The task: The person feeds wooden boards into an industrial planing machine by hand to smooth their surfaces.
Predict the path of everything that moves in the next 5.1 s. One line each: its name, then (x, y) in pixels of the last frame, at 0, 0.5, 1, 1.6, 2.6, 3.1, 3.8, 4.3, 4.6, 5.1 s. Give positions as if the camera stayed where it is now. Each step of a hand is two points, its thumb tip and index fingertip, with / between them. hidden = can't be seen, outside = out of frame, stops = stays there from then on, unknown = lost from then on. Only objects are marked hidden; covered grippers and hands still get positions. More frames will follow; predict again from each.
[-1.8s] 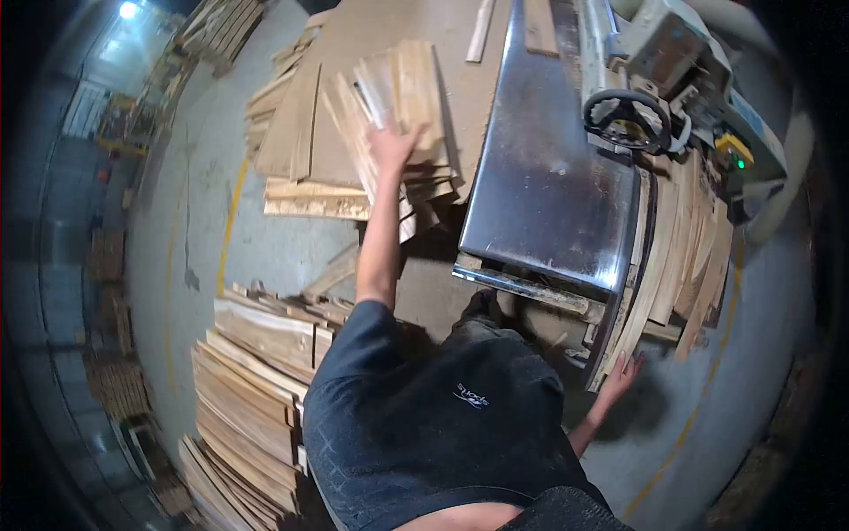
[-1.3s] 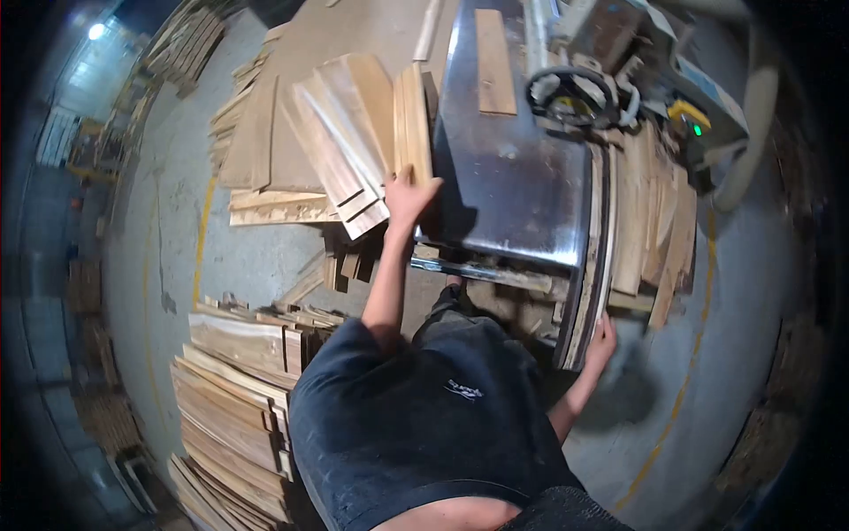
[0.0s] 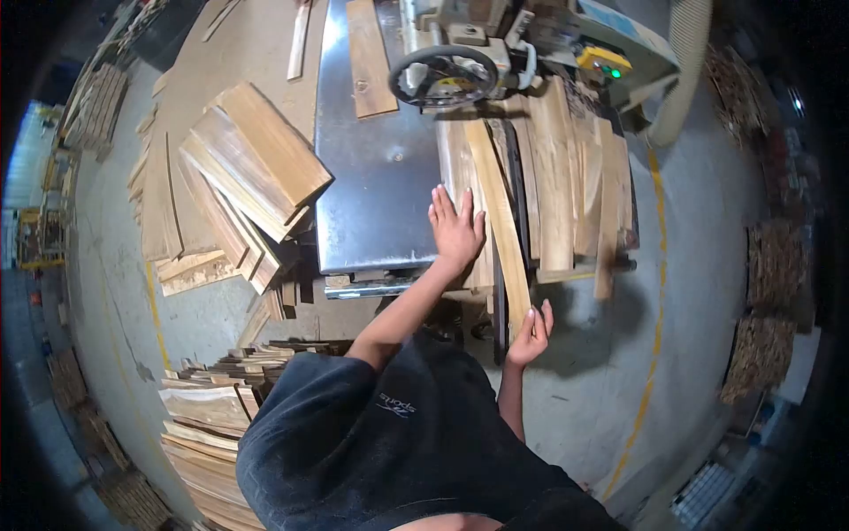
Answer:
pale wide wooden board: (462, 192) (470, 177) (461, 138) hidden hidden hidden hidden hidden hidden hidden
brown board with a knot: (369, 56) (369, 56) (367, 59) (428, 205) (466, 156) (463, 137) hidden hidden hidden hidden
wide tan wooden board: (276, 141) (276, 141) (276, 141) (276, 141) (266, 135) (324, 169) (459, 237) (465, 186) (463, 163) (451, 138)
wide wavy-edged brown board: hidden hidden hidden hidden (248, 165) (248, 165) (248, 165) (248, 165) (251, 158) (321, 195)
left hand: (481, 213)/(466, 189) (459, 131)/(448, 115) (394, 109)/(367, 97) (434, 324)/(437, 285) (319, 136)/(290, 125) (340, 193)/(320, 173) (454, 278)/(429, 241) (440, 171)/(435, 172) (271, 142)/(246, 136) (301, 203)/(296, 190)
right hand: (532, 312)/(535, 305) (534, 304)/(532, 299) (534, 310)/(535, 305) (435, 317)/(443, 294) (461, 232)/(467, 197) (456, 174)/(465, 155) (480, 324)/(465, 320) (472, 241)/(458, 258) (471, 199)/(458, 211) (460, 164)/(438, 170)

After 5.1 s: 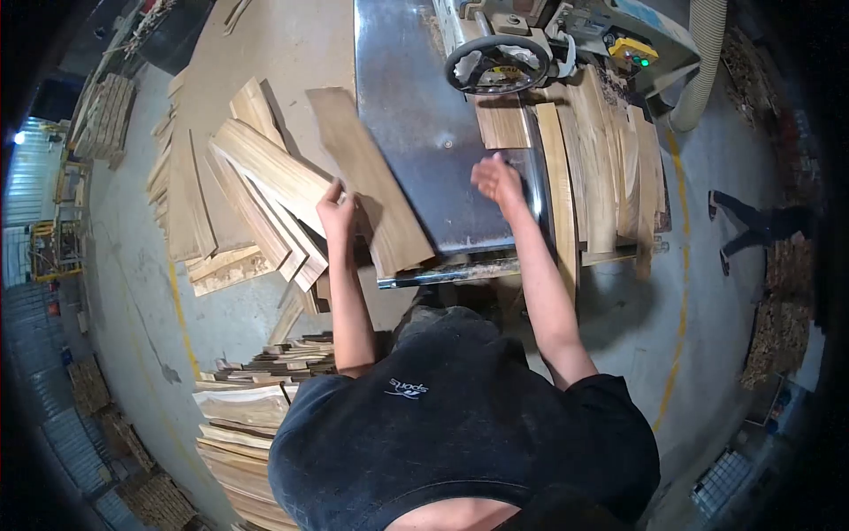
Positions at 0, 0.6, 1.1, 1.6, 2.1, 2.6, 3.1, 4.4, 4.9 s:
long narrow yellowish wood strip: (561, 199) (561, 199) (561, 199) (561, 199) (561, 199) (561, 199) (561, 199) (466, 207) (453, 203)
wide wavy-edged brown board: (370, 183) (493, 217) (512, 176) (512, 159) (511, 161) (510, 163) (506, 138) hidden hidden
narrow white-edged wood strip: hidden hidden hidden (391, 67) (391, 67) (391, 67) (391, 67) (447, 190) (442, 187)
wide yellowish grained board: (279, 173) (279, 173) (279, 173) (292, 171) (301, 169) (301, 167) (305, 175) (318, 185) (318, 185)
left hand: (353, 191)/(345, 179) (492, 261)/(466, 231) (489, 172)/(477, 160) (333, 192)/(299, 188) (347, 201)/(319, 197) (347, 201)/(319, 197) (350, 194)/(322, 194) (470, 287)/(449, 252) (462, 286)/(450, 252)
right hand: (513, 150)/(490, 156) (507, 313)/(498, 315) (525, 238)/(507, 249) (527, 210)/(510, 222) (524, 206)/(511, 219) (524, 206)/(514, 221) (515, 158)/(504, 172) (480, 252)/(480, 240) (460, 243)/(459, 235)

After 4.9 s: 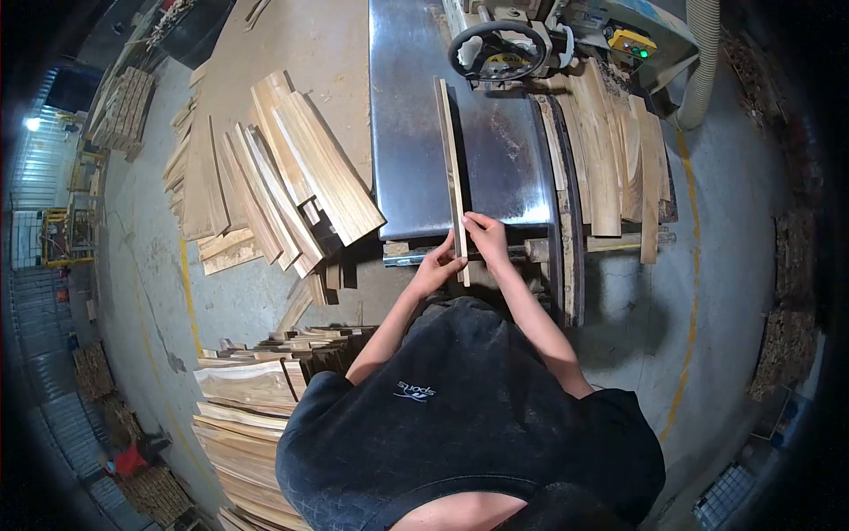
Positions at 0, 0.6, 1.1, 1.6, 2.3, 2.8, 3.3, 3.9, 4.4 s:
long narrow yellowish wood strip: (458, 183) (455, 178) (467, 181) (521, 199) (543, 217) (570, 216) (563, 203) stops
narrow white-edged wood strip: (448, 170) (448, 164) (450, 176) (447, 166) (342, 112) (318, 7) stops
narrow reddish wooden board: hidden (401, 81) (401, 81) (401, 81) (401, 81) (400, 86) (507, 179) (526, 142) (521, 120)
narrow wavy-edged board: hidden hidden hidden hidden hidden hidden hidden outside (401, 35)
left hand: (465, 262)/(454, 230) (464, 257)/(455, 227) (462, 254)/(452, 226) (434, 228)/(447, 235) (312, 165)/(325, 156) (445, 139)/(417, 115) (513, 279)/(515, 226) (514, 183)/(520, 146) (450, 86)/(424, 67)
right hand: (464, 220)/(464, 214) (463, 216)/(463, 217) (479, 223)/(475, 226) (548, 244)/(540, 251) (565, 264)/(562, 282) (582, 291)/(578, 292) (556, 251)/(560, 239) (495, 199)/(518, 176) (496, 153)/(508, 132)

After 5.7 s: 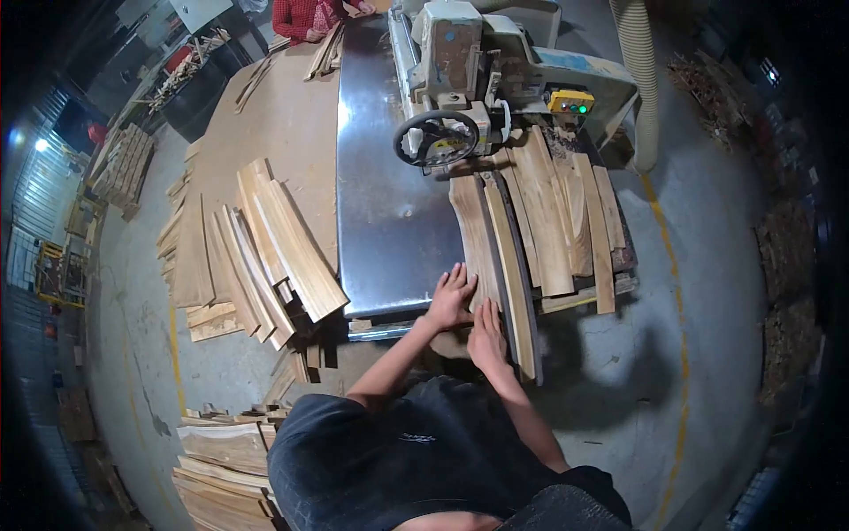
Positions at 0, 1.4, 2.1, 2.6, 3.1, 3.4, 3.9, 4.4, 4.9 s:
wide yellowish grained board: (302, 250) (292, 248) (359, 276) (464, 248) (460, 214) (454, 202) (446, 179) hidden hidden
wide pale board with notched edge: (259, 212) (259, 212) (259, 212) (259, 212) (259, 212) (264, 219) (267, 214) (390, 273) (461, 238)
left hand: (477, 316)/(474, 274) (323, 296)/(289, 283) (360, 330)/(349, 304) (460, 302)/(447, 275) (411, 210)/(414, 203) (300, 235)/(269, 227) (295, 245)/(267, 234) (414, 333)/(387, 307) (462, 282)/(437, 250)
right hand: (477, 330)/(481, 306) (449, 274)/(455, 255) (441, 343)/(430, 348) (489, 319)/(479, 321) (482, 248)/(475, 262) (473, 220)/(465, 234) (452, 231)/(447, 239) (440, 329)/(442, 308) (476, 306)/(468, 320)

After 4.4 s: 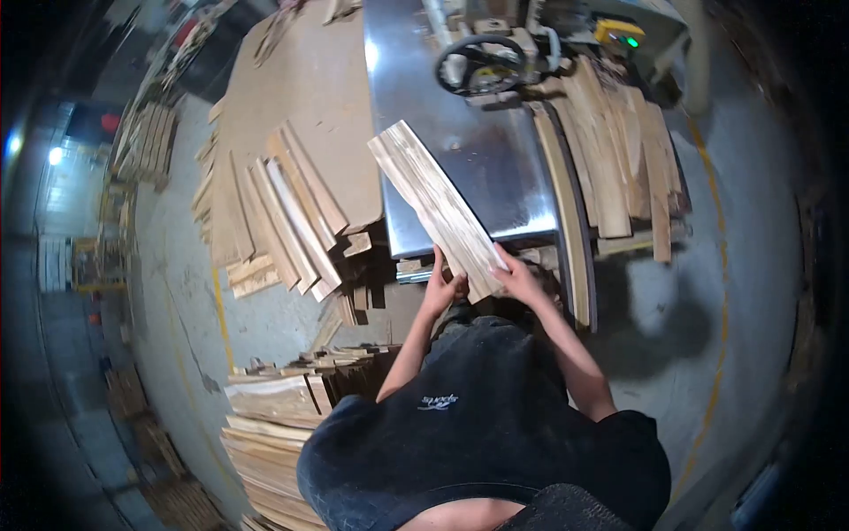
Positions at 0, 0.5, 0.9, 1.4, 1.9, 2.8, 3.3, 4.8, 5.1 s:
wide pale board with notched edge: (439, 210) (514, 171) (499, 146) (496, 125) (488, 104) hidden hidden hidden hidden
light pinkish grained board: (269, 228) (269, 228) (269, 228) (265, 224) (340, 211) (524, 161) (520, 133) hidden hidden
cream wooden board: (285, 228) (285, 228) (285, 228) (285, 228) (285, 228) (285, 228) (285, 228) (522, 166) (518, 146)
left hand: (466, 274)/(436, 246) (516, 219)/(488, 184) (496, 166)/(488, 153) (289, 246)/(271, 259) (381, 249)/(340, 235) (520, 174)/(500, 152) (324, 208)/(293, 220) (513, 179)/(496, 160) (361, 127)/(352, 120)
right hand: (493, 270)/(495, 246) (530, 245)/(521, 259) (528, 188)/(523, 202) (518, 139)/(512, 151) (501, 214)/(495, 215) (529, 202)/(521, 216) (522, 149)/(517, 163) (533, 210)/(521, 223) (528, 176)/(519, 192)

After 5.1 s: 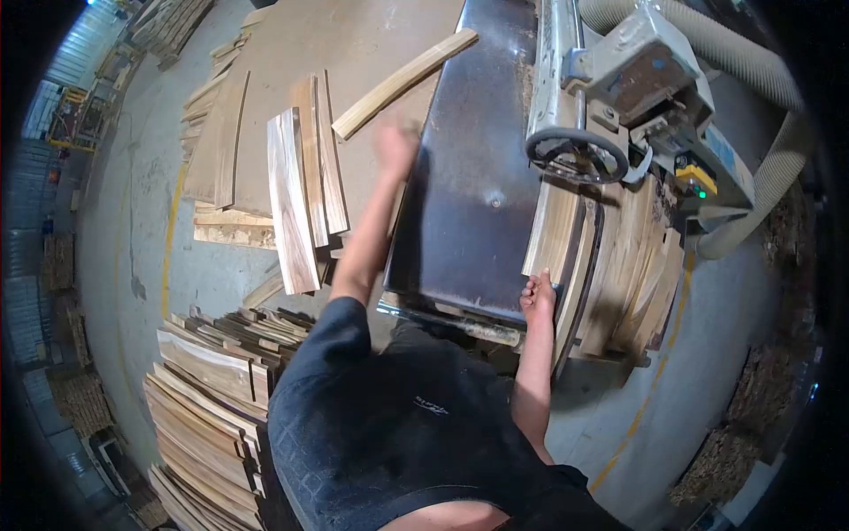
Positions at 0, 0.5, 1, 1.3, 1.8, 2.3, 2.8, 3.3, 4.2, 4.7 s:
cream wooden board: (553, 232) (557, 206) hidden hidden hidden hidden hidden hidden hidden hidden
narrow yellowish board: (402, 82) (425, 151) (514, 323) (559, 308) (562, 255) (565, 226) (577, 215) hidden hidden hidden
narrow pale board with notched edge: hidden hidden hidden (525, 33) (525, 33) (469, 154) (504, 298) (559, 302) (560, 232) (567, 219)
white and brown wooden board: (292, 202) (292, 202) (292, 202) (292, 202) (292, 202) (292, 202) (292, 202) (292, 202) (294, 187) (401, 251)
left hand: (413, 131)/(407, 117) (422, 206)/(402, 169) (475, 355)/(474, 322) (535, 318)/(536, 283) (525, 207)/(522, 194) (460, 188)/(456, 172) (489, 313)/(491, 288) (545, 303)/(545, 272) (315, 262)/(281, 231) (415, 323)/(384, 285)
right hand: (548, 267)/(532, 277) (547, 227)/(530, 239) (484, 376)/(475, 374) (515, 362)/(500, 359) (539, 292)/(521, 301) (552, 243)/(533, 248) (476, 354)/(470, 346) (522, 351)/(502, 356) (556, 254)/(537, 254) (483, 327)/(478, 316)

